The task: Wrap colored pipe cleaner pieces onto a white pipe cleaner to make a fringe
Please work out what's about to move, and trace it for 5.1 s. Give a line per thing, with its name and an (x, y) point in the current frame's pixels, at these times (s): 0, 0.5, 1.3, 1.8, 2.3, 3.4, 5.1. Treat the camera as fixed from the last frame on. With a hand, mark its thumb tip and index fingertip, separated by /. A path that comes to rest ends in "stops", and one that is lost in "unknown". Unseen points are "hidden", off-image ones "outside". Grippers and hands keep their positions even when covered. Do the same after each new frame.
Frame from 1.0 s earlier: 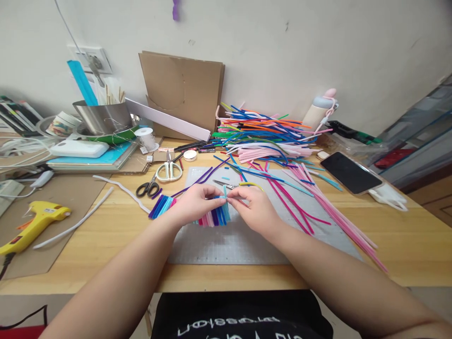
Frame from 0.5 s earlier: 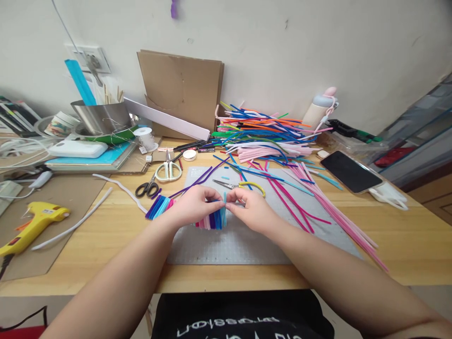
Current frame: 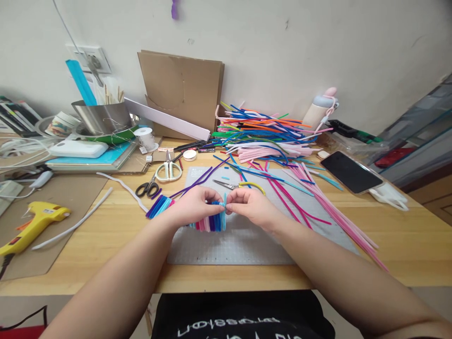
short light blue pipe cleaner piece: (225, 202) (225, 207) (226, 212) (225, 215) (224, 213) (223, 209) (224, 206)
right hand: (226, 207)/(227, 205) (226, 206)/(227, 204) (226, 207)/(226, 208) (226, 217)/(228, 217) (230, 211)/(231, 215) (227, 206)/(228, 209) (227, 201)/(226, 205)

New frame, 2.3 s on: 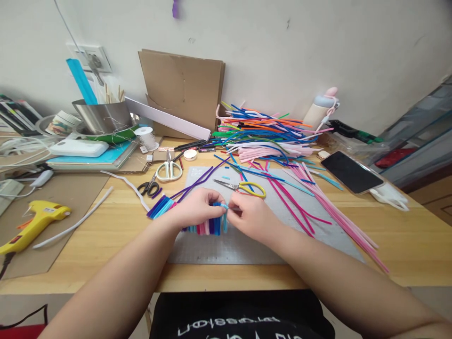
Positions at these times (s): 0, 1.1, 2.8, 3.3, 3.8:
white pipe cleaner with multicolored fringe: (196, 226) (196, 216) (196, 220) (197, 215) (194, 209)
short light blue pipe cleaner piece: (225, 213) (224, 209) (225, 205) (224, 203) (218, 193)
scissors with yellow and red handles: (241, 187) (241, 187) (241, 187) (241, 190) (251, 179)
left hand: (224, 210)/(225, 212) (232, 209)/(228, 209) (226, 206)/(222, 209) (225, 199)/(222, 201) (218, 191)/(214, 191)
right hand: (231, 211)/(232, 215) (228, 206)/(229, 208) (228, 201)/(227, 204) (243, 198)/(248, 197) (248, 183)/(245, 186)

